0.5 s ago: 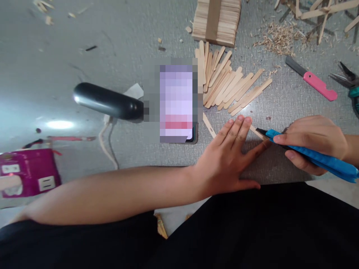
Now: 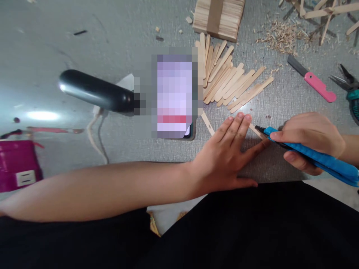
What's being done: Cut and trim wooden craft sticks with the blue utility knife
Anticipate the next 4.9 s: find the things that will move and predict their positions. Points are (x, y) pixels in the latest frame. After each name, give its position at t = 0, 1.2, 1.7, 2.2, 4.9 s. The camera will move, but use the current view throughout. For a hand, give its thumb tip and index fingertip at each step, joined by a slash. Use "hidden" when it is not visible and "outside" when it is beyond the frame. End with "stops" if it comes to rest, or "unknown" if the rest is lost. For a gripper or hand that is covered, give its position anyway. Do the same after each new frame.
blue utility knife: (310, 154) hidden (314, 170) (322, 160) (324, 163)
wooden craft stick: (255, 130) (256, 131) (263, 138) (266, 138) (266, 133)
left hand: (255, 185)/(269, 137) (256, 183)/(270, 136) (260, 180)/(270, 143) (260, 181)/(273, 142) (268, 180)/(277, 135)

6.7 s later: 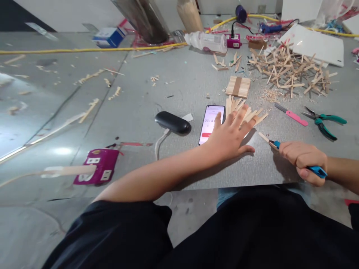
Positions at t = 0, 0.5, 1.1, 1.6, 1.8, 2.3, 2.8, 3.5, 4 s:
blue utility knife: (297, 158) (297, 158) (298, 159) (300, 156) (297, 154) (295, 154) (288, 144) (286, 148) (292, 145)
wooden craft stick: (268, 140) (268, 140) (268, 140) (268, 140) (268, 140) (264, 140) (259, 129) (257, 130) (256, 130)
left hand: (253, 150)/(255, 118) (251, 149)/(254, 118) (248, 146)/(250, 116) (260, 167)/(256, 134) (262, 194)/(266, 153) (260, 189)/(268, 151) (255, 184)/(260, 149) (254, 177)/(262, 145) (255, 177)/(263, 145)
right hand: (301, 175)/(311, 176) (300, 174)/(311, 176) (300, 176)/(311, 175) (302, 173)/(310, 173) (304, 173)/(310, 171) (308, 174)/(305, 171) (278, 152)/(273, 143) (274, 149)/(266, 141) (284, 151)/(278, 142)

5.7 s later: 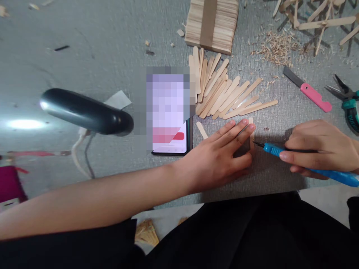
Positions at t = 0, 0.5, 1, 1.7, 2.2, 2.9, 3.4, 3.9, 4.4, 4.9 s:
blue utility knife: (310, 164) (310, 156) (310, 151) (310, 144) (302, 147) (305, 151) (302, 152) (301, 158) (303, 155) (306, 201)
wooden craft stick: (252, 139) (252, 139) (247, 143) (249, 142) (247, 139) (247, 142) (247, 142) (247, 142) (247, 141) (254, 149)
left hand: (245, 167)/(246, 156) (245, 168)/(245, 157) (241, 159)/(243, 159) (232, 151)/(245, 148) (248, 186)/(255, 145) (249, 186)/(258, 145) (250, 187)/(260, 144) (249, 187)/(259, 144) (249, 185)/(261, 143) (249, 185)/(263, 154)
right hand: (289, 163)/(281, 163) (291, 157)/(281, 153) unknown

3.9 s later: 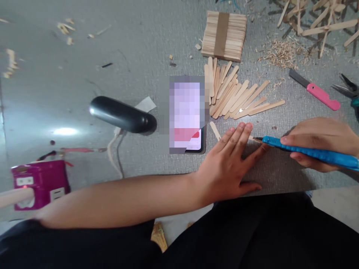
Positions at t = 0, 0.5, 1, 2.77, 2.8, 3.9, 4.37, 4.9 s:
blue utility knife: (310, 152) (311, 148) (317, 190) (340, 210) (341, 210) (325, 211) (329, 215) outside
wooden craft stick: (255, 140) (256, 139) (263, 146) (269, 155) (269, 154) (268, 156) (267, 154) (266, 151)
left hand: (259, 186)/(267, 143) (259, 184)/(269, 142) (259, 184)/(272, 152) (257, 194)/(279, 161) (257, 195)/(279, 162) (258, 196)/(276, 162) (256, 193)/(273, 160) (254, 193)/(275, 159)
right hand: (289, 157)/(279, 148) (289, 150)/(277, 145) (312, 225)/(312, 214) unknown

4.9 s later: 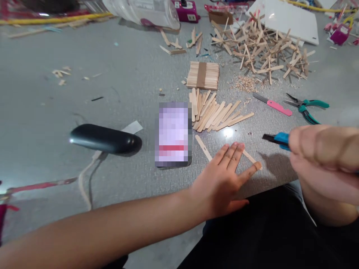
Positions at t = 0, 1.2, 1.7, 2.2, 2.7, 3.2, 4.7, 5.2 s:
blue utility knife: (317, 151) (291, 131) (286, 134) (285, 135) (285, 133) (271, 135) (261, 140) (263, 146)
wooden craft stick: (250, 158) (241, 146) (243, 146) (244, 147) (243, 143) stops
left hand: (246, 203)/(258, 163) (249, 195)/(250, 151) (250, 193)/(252, 149) (250, 192)/(253, 150) (249, 187)/(252, 147) (251, 187)/(252, 143) (250, 189)/(249, 143) (249, 189)/(244, 145)
right hand: outside/(349, 177) (307, 140)/(298, 148) (299, 141)/(294, 150) (284, 145)/(291, 151) (283, 139)/(293, 147) (270, 132)/(283, 151) (253, 140)/(277, 159) (252, 155)/(271, 165)

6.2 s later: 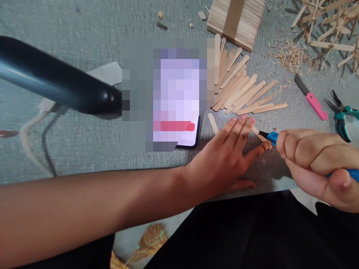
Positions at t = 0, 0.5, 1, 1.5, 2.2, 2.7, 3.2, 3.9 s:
blue utility knife: (314, 158) (312, 160) (317, 158) (330, 163) (316, 148) (314, 157) (314, 152) (314, 143)
left hand: (253, 185)/(269, 137) (251, 185)/(266, 136) (252, 183)/(260, 137) (251, 184)/(268, 138) (250, 185)/(267, 137) (252, 185)/(262, 139) (249, 185)/(268, 138) (250, 186)/(265, 139)
right hand: (343, 179)/(325, 186) (328, 183)/(317, 186) (313, 184)/(319, 188) unknown

